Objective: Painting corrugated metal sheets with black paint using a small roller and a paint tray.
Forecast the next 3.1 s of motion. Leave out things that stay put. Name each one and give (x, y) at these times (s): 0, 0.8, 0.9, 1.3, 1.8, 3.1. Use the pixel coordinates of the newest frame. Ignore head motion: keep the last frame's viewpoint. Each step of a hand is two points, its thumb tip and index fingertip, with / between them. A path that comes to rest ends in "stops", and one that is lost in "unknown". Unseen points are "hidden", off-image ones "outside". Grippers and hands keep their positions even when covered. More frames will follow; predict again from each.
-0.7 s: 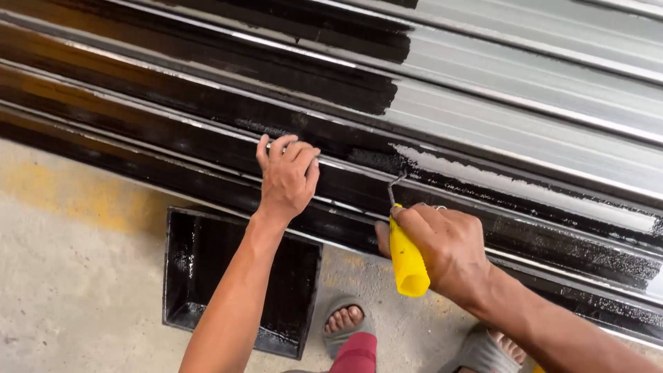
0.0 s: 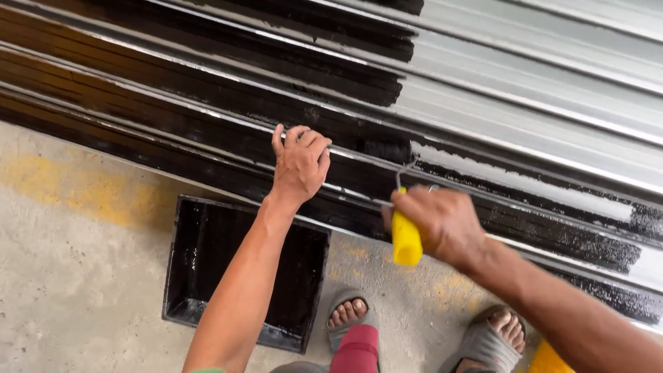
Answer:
small paint roller with yellow handle: (402, 216) (469, 205) (473, 209) (495, 209) (518, 248) (623, 249)
right hand: (392, 217)/(394, 205) (447, 209)/(454, 192) (450, 207)/(458, 191) (467, 210)/(472, 191) (490, 241)/(497, 234) (587, 240)/(596, 225)

